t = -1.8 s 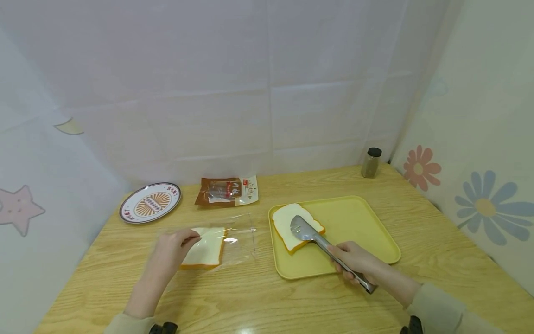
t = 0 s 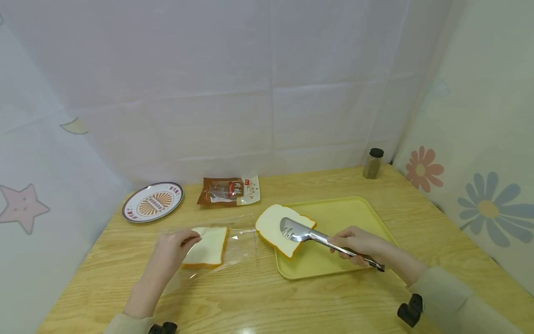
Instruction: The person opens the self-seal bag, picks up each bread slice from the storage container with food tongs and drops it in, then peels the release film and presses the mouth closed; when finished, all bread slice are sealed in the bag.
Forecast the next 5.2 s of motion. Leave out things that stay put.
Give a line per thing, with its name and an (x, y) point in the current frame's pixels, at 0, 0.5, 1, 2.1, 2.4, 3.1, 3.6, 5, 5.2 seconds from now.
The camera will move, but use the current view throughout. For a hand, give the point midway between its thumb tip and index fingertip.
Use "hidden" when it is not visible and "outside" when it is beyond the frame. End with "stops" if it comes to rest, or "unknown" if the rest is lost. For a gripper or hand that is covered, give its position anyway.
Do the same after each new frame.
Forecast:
metal food tongs: (330, 242) (318, 240) (312, 238) (304, 230) (296, 231) (286, 233) (276, 235) (259, 237) (257, 237)
white bread slice: (285, 230) (269, 236) (265, 239) (257, 238) (250, 239) (241, 240) (230, 243) (216, 245) (214, 245)
right hand: (323, 247) (311, 244) (306, 241) (297, 233) (290, 234) (282, 236) (271, 238) (255, 240) (252, 240)

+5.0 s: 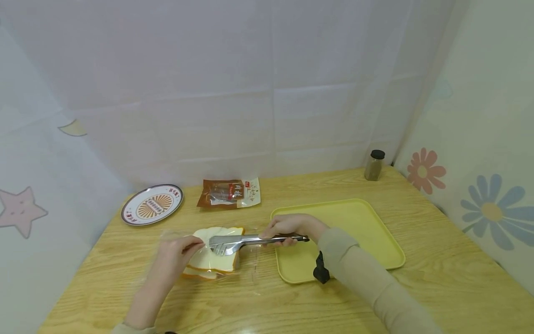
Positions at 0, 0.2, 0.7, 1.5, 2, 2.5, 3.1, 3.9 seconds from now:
metal food tongs: (259, 240) (257, 240) (253, 240) (254, 239) (267, 234) (279, 231) (306, 226) (369, 221)
left hand: (197, 245) (196, 245) (196, 244) (196, 240) stops
right hand: (255, 243) (253, 243) (248, 243) (251, 241) (262, 237) (275, 234) (301, 228) (363, 226)

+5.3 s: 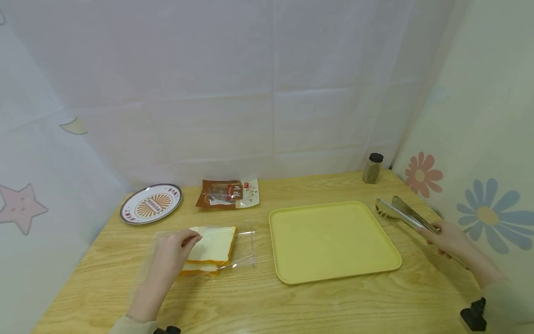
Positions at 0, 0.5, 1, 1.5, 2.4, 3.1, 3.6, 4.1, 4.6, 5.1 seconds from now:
left hand: (193, 238) (193, 238) (193, 239) (194, 238) (195, 239) (193, 238) (192, 239) (201, 226) (227, 218) (230, 227)
right hand: (414, 232) (413, 223) (412, 235) (403, 223) (267, 260) (226, 266) (224, 261) (222, 266) (220, 268) (220, 271)

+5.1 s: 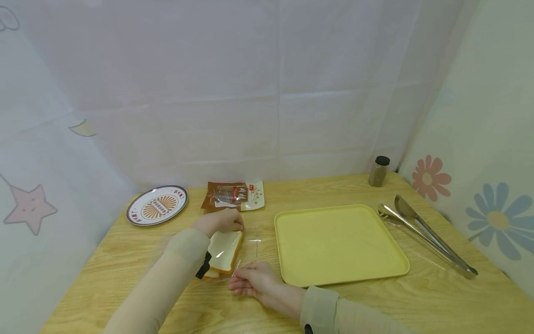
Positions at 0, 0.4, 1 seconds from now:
white bread slice: (219, 250) (216, 251) (217, 239)
left hand: (235, 229) (230, 227) (204, 205)
right hand: (225, 273) (227, 272) (256, 236)

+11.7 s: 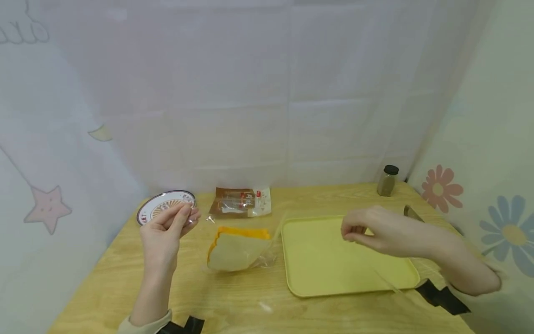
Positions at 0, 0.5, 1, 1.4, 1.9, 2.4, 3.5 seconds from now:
clear release film strip: hidden (297, 303) (268, 315) (263, 313) (265, 308) stops

